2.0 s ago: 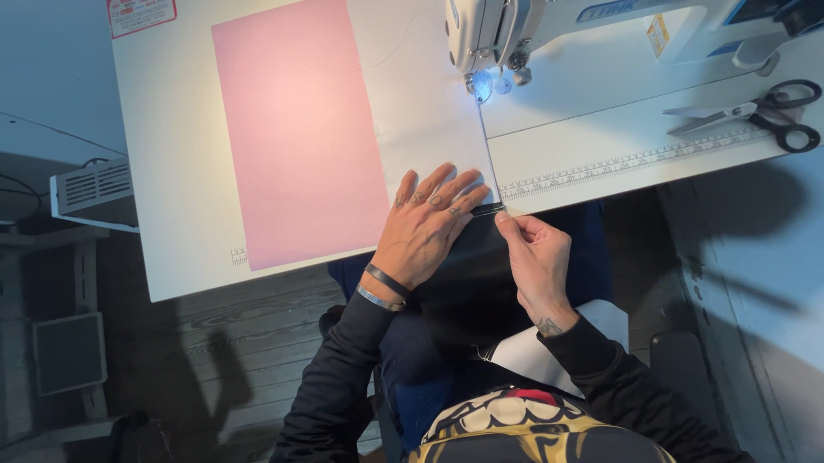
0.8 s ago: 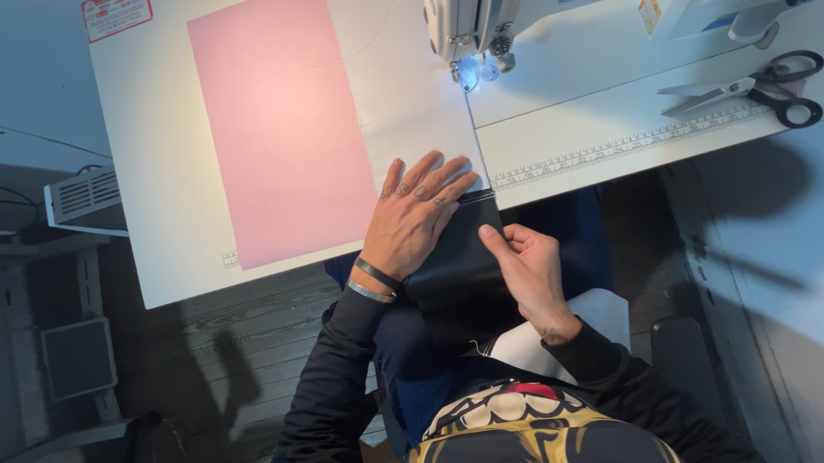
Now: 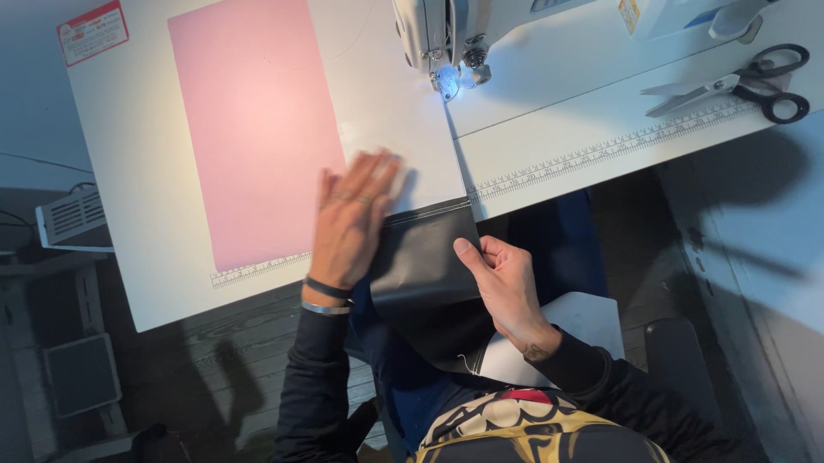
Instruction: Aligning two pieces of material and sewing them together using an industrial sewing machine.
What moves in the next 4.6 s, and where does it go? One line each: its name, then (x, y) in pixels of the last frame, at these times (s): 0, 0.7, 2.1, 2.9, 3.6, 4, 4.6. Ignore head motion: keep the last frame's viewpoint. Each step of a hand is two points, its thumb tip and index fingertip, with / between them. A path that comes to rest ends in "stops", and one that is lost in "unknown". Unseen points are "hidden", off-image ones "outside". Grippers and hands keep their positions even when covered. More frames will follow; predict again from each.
pink material sheet: (264, 131) (270, 132) (254, 138) (251, 140) (256, 83) (257, 78) (255, 88)
white and black material strip: (415, 174) (411, 168) (411, 168) (406, 163) (398, 140) stops
left hand: (388, 200)/(394, 159) (369, 200)/(361, 156) (344, 177)/(323, 134) (343, 175)/(319, 132) (338, 148)/(323, 103) (339, 139)/(325, 90) (341, 158)/(323, 110)
right hand: (460, 243)/(469, 270) (461, 240)/(474, 265) (474, 234)/(476, 254) (479, 233)/(478, 248) (440, 270)/(434, 279) (438, 276)/(471, 302) (451, 295)/(497, 299)

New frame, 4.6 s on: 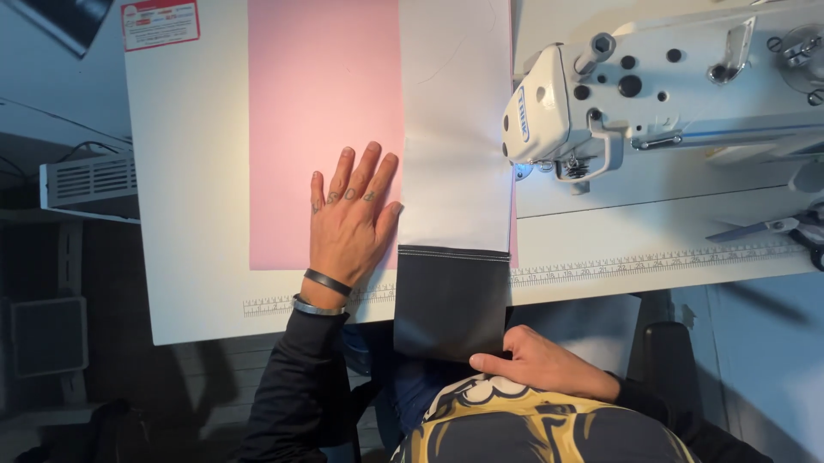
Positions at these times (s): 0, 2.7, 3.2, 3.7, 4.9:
pink material sheet: (327, 116) (313, 166) (283, 185) (224, 197) (212, 198)
white and black material strip: (456, 193) (447, 176) (413, 194) (358, 200) (307, 160)
left hand: (397, 204)/(392, 155) (400, 222)/(381, 173) (356, 258)/(344, 210) (306, 271)/(290, 228) (375, 178)/(324, 149)
right hand: (474, 362)/(519, 375) outside/(819, 221) (809, 256)/(804, 242) (607, 256)/(621, 235) (393, 143)/(382, 124)

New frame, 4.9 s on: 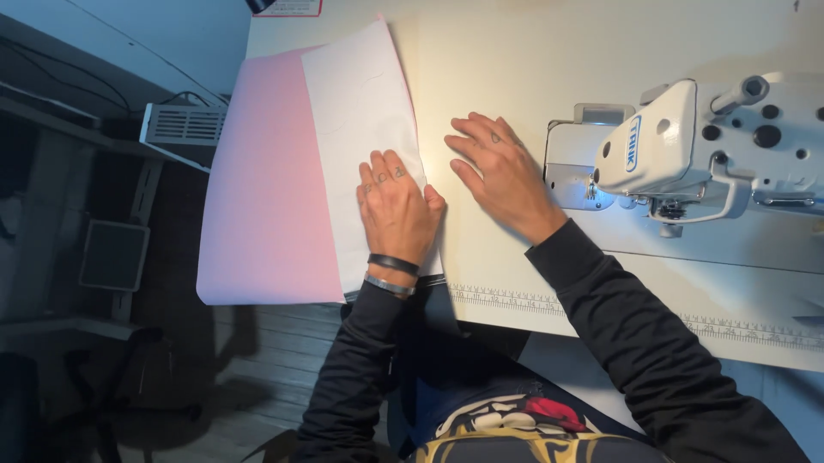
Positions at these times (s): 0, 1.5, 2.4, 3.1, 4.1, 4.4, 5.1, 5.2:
pink material sheet: (270, 180) (273, 164) (265, 162) (276, 143) (289, 175) stops
white and black material strip: (367, 161) (365, 154) (361, 148) (403, 206) (411, 221) stops
thin sewing thread: hidden hidden hidden hidden hidden (620, 223) (492, 226) (453, 251)
left hand: (429, 191)/(385, 153) (419, 152)/(393, 143) (410, 152)/(403, 144) (410, 177)/(400, 124) (581, 261)/(573, 248) (617, 227)/(606, 214) (492, 232)/(488, 240) (457, 254)/(457, 258)
right hand: (457, 162)/(449, 141) (402, 131)/(413, 134) (418, 137)/(411, 149) (516, 357)/(528, 337) (655, 374)/(669, 371) (658, 387)/(675, 378) (626, 346)/(630, 332) (600, 337)/(601, 314)

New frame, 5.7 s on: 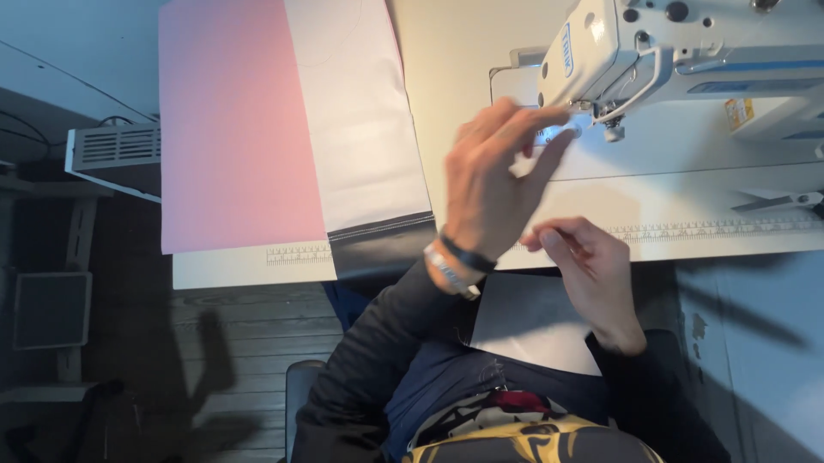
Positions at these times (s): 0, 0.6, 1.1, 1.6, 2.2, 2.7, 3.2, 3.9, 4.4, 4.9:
thin sewing thread: (472, 151) (560, 102) (563, 100) (352, 257) (516, 286) (556, 187) (576, 135) (537, 225) (566, 128) (562, 128)
left hand: (571, 139)/(567, 113) (551, 98)/(556, 102) (533, 100)/(545, 117) (341, 272)/(345, 277) (522, 229)/(548, 226) (558, 156)/(567, 141) (573, 104)/(582, 102) (562, 171)/(605, 166) (530, 173)/(542, 159) (527, 133)/(535, 124)
right hand: (548, 234)/(538, 231) (582, 241)/(567, 236) (575, 244)/(563, 237) (557, 165)/(512, 136) (583, 281)/(555, 305) (560, 199)/(556, 203) (558, 130)/(545, 167) (519, 255)/(511, 282) (571, 153)/(570, 151) (569, 125)/(576, 138)

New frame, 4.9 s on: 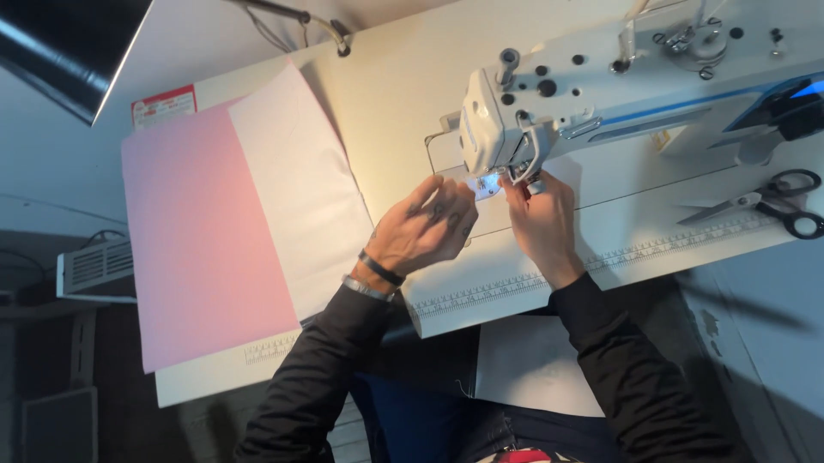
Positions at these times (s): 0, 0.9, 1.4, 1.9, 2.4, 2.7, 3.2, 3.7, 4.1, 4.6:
black-handled scissors: (754, 201) (754, 201) (754, 201) (754, 201) (754, 201) (736, 231) (731, 308) (609, 430) (681, 319) (739, 212)
thin sewing thread: (492, 184) (476, 184) (530, 266) (584, 347) (524, 406) (526, 423) (539, 447) (531, 357) (535, 395) (547, 420)
left hand: (455, 201)/(460, 192) (447, 189)/(448, 193) (482, 251)/(507, 237) (530, 367)/(545, 352) (516, 430)/(533, 420) (518, 429)/(533, 421) (518, 435)/(531, 425) (502, 383)/(522, 363) (507, 403)/(521, 392) (545, 452)/(554, 440)
right hand: (502, 175)/(513, 184) (481, 186)/(489, 193) (544, 264)/(545, 271) (695, 310)/(663, 322) (811, 233)/(812, 225) (818, 241)/(794, 212) (753, 345)/(757, 323) outside (692, 365)/(678, 361) (718, 278)/(708, 251)

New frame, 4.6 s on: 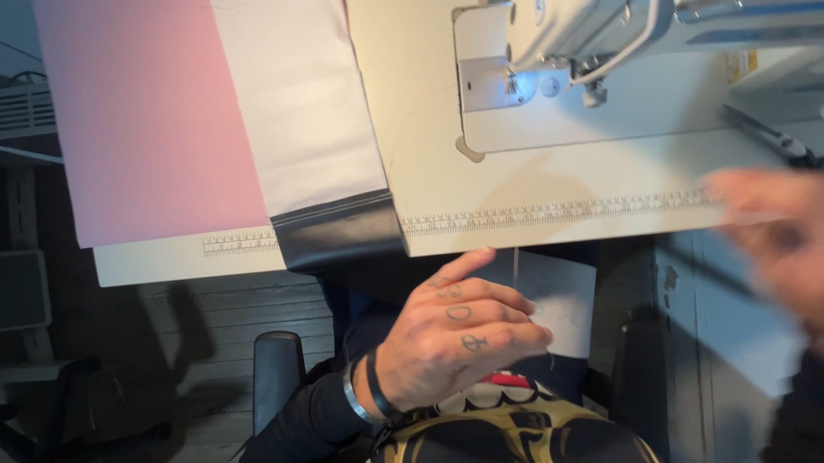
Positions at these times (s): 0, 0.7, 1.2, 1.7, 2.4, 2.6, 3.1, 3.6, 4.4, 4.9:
thin sewing thread: (541, 322) (502, 273) (506, 267) (503, 250) (498, 73) (498, 69) (503, 67) stops
left hand: (530, 354)/(545, 342) (458, 264)/(459, 251) (440, 256)/(439, 239) (462, 255)/(463, 235) (476, 57)/(478, 51) (475, 54)/(473, 52) (476, 58)/(473, 56) (485, 66)/(485, 59) (495, 68)/(494, 64) (495, 66)/(492, 57)
right hand: (730, 223)/(728, 194) (541, 287)/(559, 280) (549, 299)/(570, 284) (543, 266)/(561, 251) (515, 88)/(524, 79) (513, 85)/(522, 80) (516, 81)/(525, 86) (512, 79)/(520, 80) (506, 76)/(518, 80) (514, 80)/(522, 80)

